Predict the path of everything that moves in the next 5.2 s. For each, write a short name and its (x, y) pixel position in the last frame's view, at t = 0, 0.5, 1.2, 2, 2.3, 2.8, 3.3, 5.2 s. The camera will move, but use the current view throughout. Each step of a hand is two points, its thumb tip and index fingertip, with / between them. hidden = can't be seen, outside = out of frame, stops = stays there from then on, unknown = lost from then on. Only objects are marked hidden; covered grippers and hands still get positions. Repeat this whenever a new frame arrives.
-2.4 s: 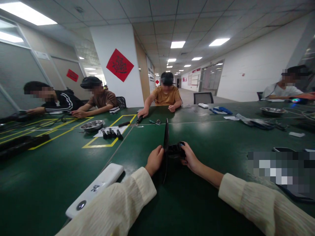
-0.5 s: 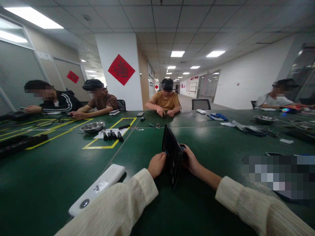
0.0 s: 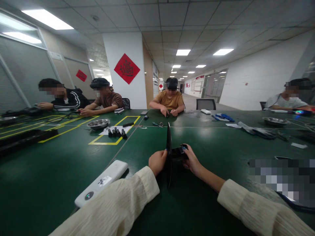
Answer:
right hand: (182, 147)/(181, 146) (183, 147)/(181, 146) (183, 147)/(181, 146) (183, 147)/(181, 146) (183, 147)/(181, 147) (183, 148)/(180, 146) (183, 148)/(180, 146) (188, 145)/(181, 153)

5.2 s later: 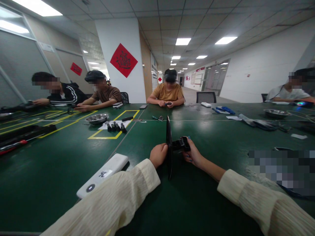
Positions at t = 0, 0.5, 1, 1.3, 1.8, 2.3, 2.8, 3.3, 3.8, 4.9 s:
right hand: (188, 137)/(181, 146) (187, 137)/(182, 147) (187, 137)/(182, 146) (187, 137)/(182, 146) (187, 137)/(182, 145) (184, 139)/(182, 141) (184, 142)/(182, 140) stops

